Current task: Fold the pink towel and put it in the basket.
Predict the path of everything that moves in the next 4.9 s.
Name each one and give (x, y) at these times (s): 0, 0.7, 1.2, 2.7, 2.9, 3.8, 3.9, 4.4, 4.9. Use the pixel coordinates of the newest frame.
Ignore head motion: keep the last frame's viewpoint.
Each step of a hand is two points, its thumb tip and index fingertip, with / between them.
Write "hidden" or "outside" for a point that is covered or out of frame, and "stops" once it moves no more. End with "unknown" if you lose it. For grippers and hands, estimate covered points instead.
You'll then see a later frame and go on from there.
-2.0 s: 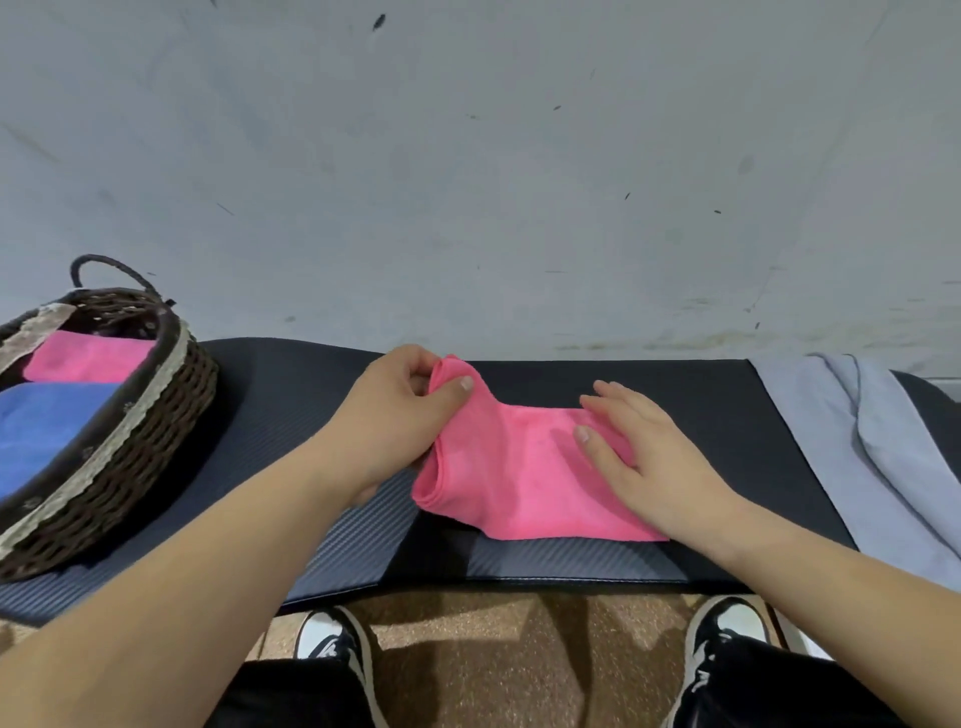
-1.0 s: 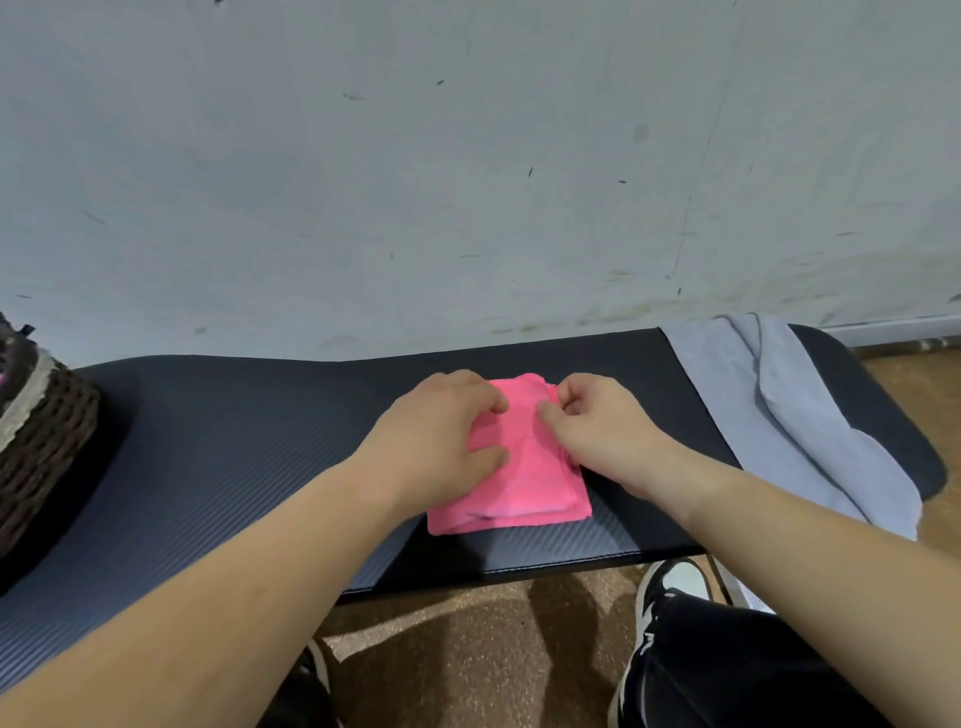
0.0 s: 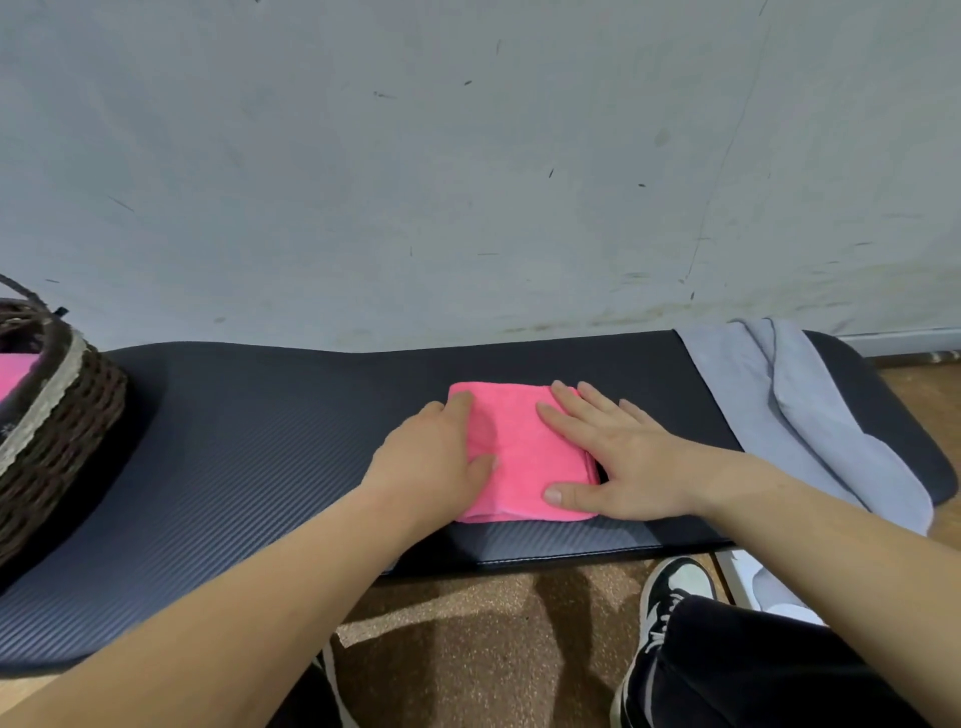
pink towel: (521, 453) (512, 441) (517, 450) (374, 432) (257, 427) outside outside outside (3, 385)
left hand: (491, 452)/(468, 401) (529, 443)/(541, 376) (516, 467)/(550, 416) (325, 466)/(304, 393) (203, 452)/(184, 395) outside outside outside/(36, 358) outside/(21, 364)
right hand: (550, 493)/(540, 399) (520, 492)/(523, 391) (527, 476)/(528, 398) (416, 468)/(427, 425) (298, 455)/(323, 414) outside/(36, 318) outside/(45, 321) outside/(21, 360) outside

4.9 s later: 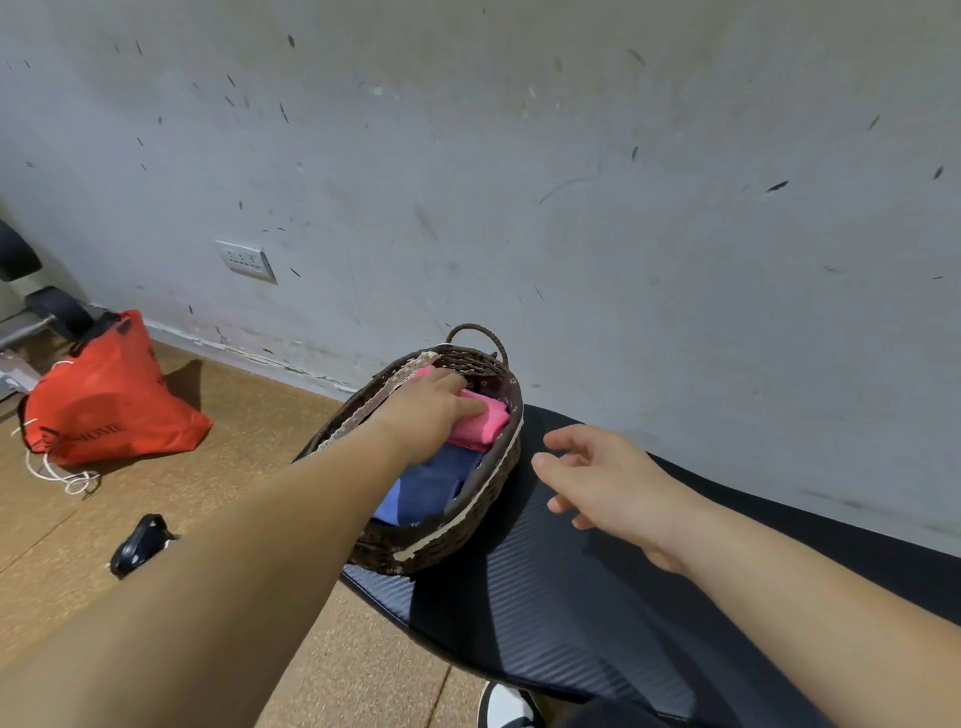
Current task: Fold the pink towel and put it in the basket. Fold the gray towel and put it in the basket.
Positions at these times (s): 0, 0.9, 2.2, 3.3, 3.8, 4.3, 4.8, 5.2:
pink towel: (468, 416) (447, 408) stops
gray towel: hidden hidden outside outside outside (946, 707) outside (924, 692)
left hand: (436, 429)/(481, 404) (579, 450)/(558, 482) outside outside outside/(917, 642) (759, 464)/(749, 472) (790, 619)/(751, 536) (728, 564)/(700, 520)
right hand: (537, 452)/(543, 434) (698, 482)/(682, 483) outside outside outside outside (903, 673)/(910, 600) (838, 667)/(855, 569)

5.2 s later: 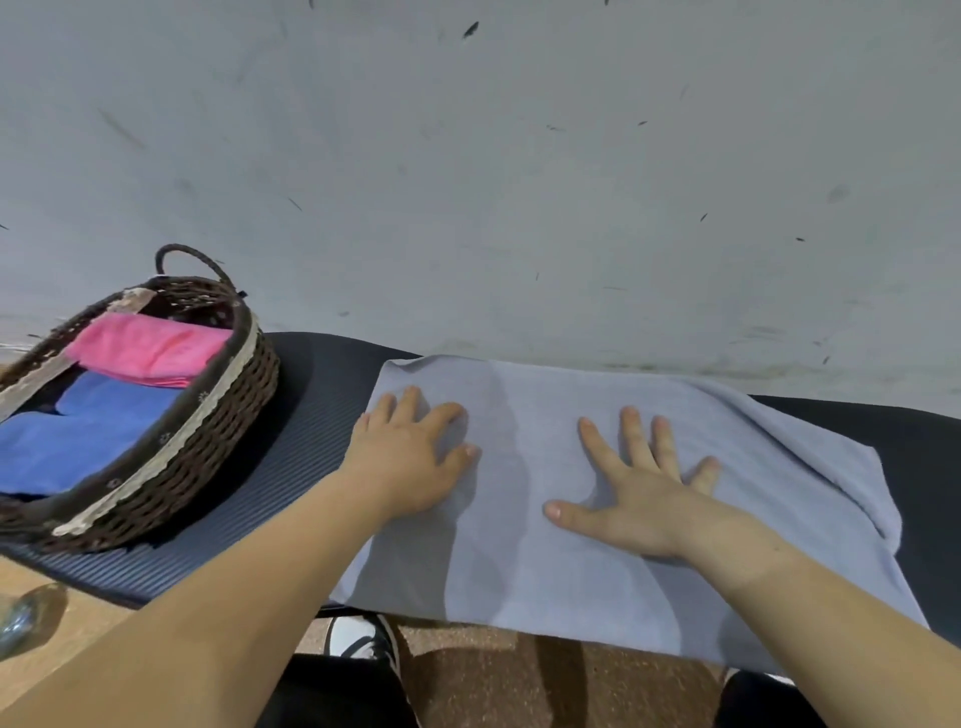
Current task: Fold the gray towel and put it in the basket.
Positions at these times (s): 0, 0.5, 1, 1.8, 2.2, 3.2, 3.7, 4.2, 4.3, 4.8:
gray towel: (608, 510) (597, 507) (598, 498) (708, 526) (694, 514) (783, 546) (661, 506) (632, 498) (634, 495) (623, 504)
left hand: (472, 444)/(458, 409) (506, 404)/(486, 366) (811, 454)/(795, 451) (895, 433)/(869, 409) (896, 468)/(851, 442) (808, 352)/(814, 360) (549, 364)/(555, 364) (493, 388)/(482, 371) (478, 407)/(468, 387) (504, 501)/(482, 506)
right hand: (548, 510)/(583, 420) (620, 472)/(625, 422) (858, 551)/(917, 587) outside outside (939, 510)/outside (575, 497)/(589, 504) (480, 524)/(485, 511) (489, 515)/(486, 511) (611, 522)/(618, 447)

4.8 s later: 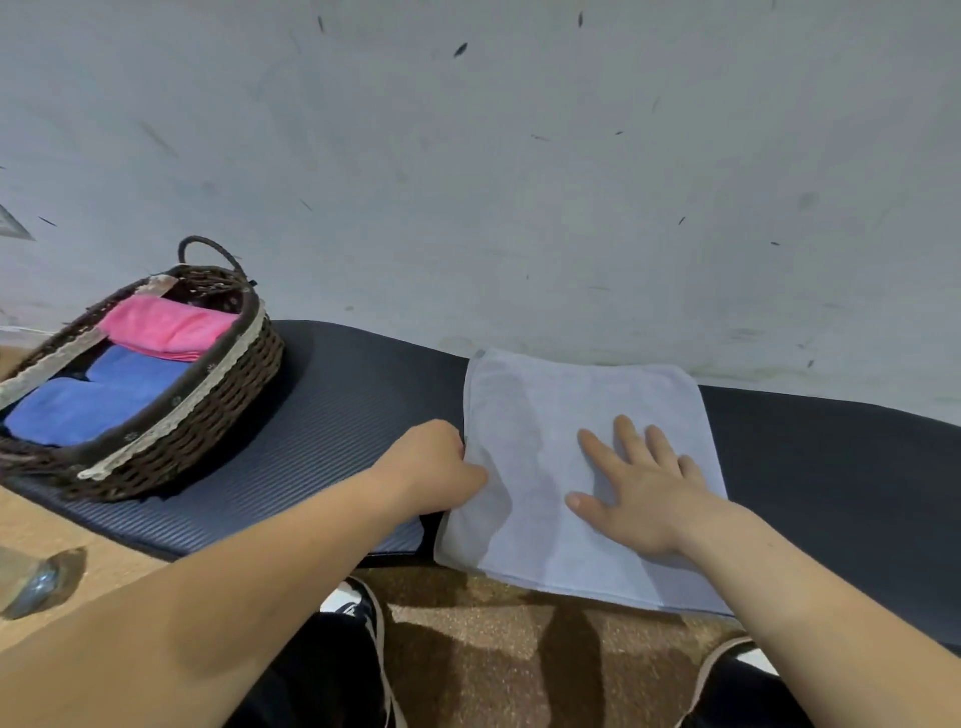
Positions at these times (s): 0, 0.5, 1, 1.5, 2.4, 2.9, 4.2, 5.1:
gray towel: (583, 477) (550, 492) (549, 497) (545, 498) (504, 486) (541, 484) (591, 455) (616, 487)
left hand: (475, 470)/(453, 473) (443, 411)/(447, 398) (427, 430)/(418, 431) (412, 438)/(398, 442) (431, 380)/(432, 370) (544, 485)/(529, 435) (481, 523)/(484, 490) (498, 399)/(495, 411)
right hand: (571, 492)/(585, 428) (540, 516)/(570, 498) (602, 385)/(604, 377) (610, 362)/(614, 365) (575, 522)/(563, 449) (612, 526)/(642, 454) (744, 561)/(739, 567) (745, 442)/(752, 452)

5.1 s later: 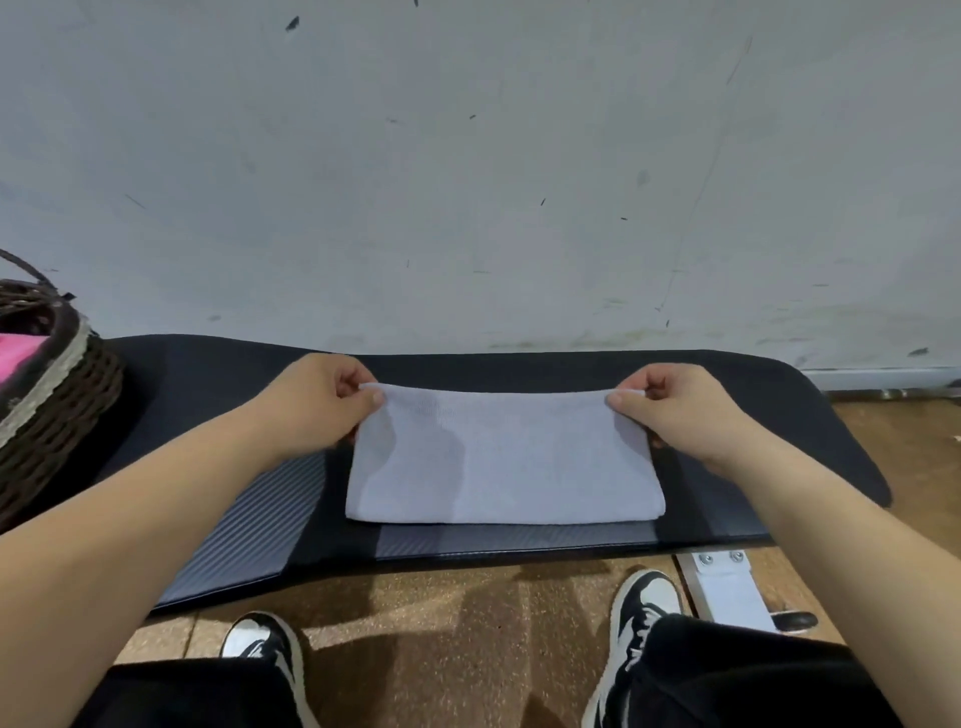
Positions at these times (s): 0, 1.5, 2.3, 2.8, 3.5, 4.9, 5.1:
gray towel: (505, 456) (525, 463) (558, 461) (555, 462) (509, 449) (514, 471) (486, 450)
left hand: (380, 389)/(378, 402) (500, 378)/(481, 380) (559, 455)/(559, 399) (543, 450)/(538, 406) (480, 411)/(462, 384) (524, 481)/(492, 452) (487, 465)/(484, 426)
right hand: (611, 395)/(618, 404) (568, 392)/(573, 418) (587, 414)/(602, 428) (569, 479)/(564, 394) (561, 495)/(555, 401) (528, 455)/(515, 372) (509, 484)/(493, 425)

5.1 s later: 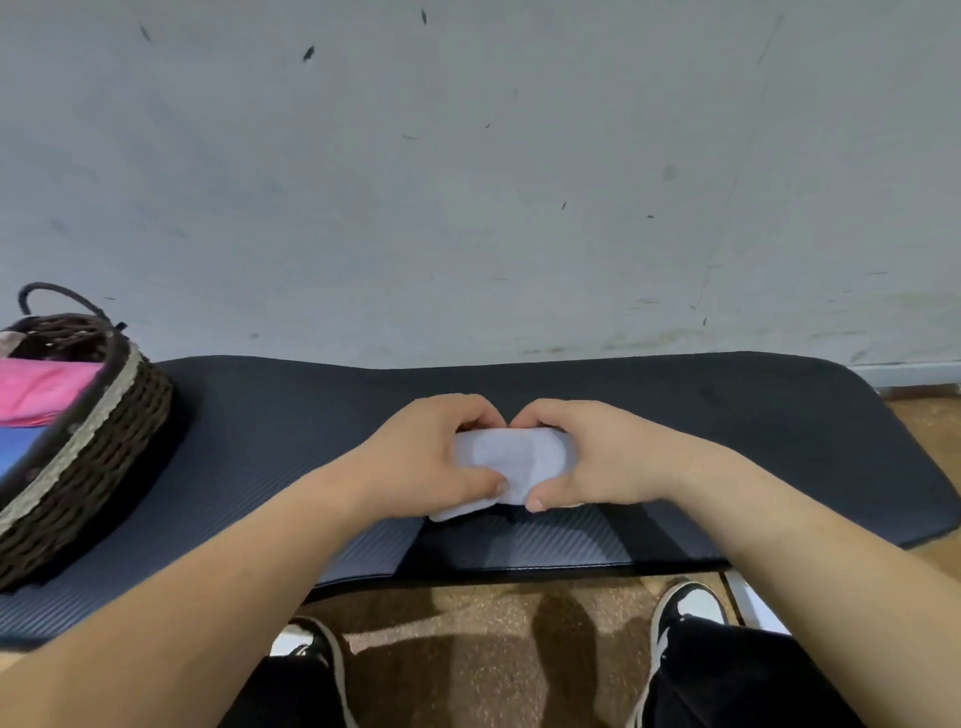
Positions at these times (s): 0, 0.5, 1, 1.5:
gray towel: (505, 467) (312, 443) outside outside
left hand: (506, 483)/(502, 442) (252, 434)/(260, 405) outside outside
right hand: (529, 502)/(512, 441) (326, 468)/(354, 415) outside outside/(14, 389)

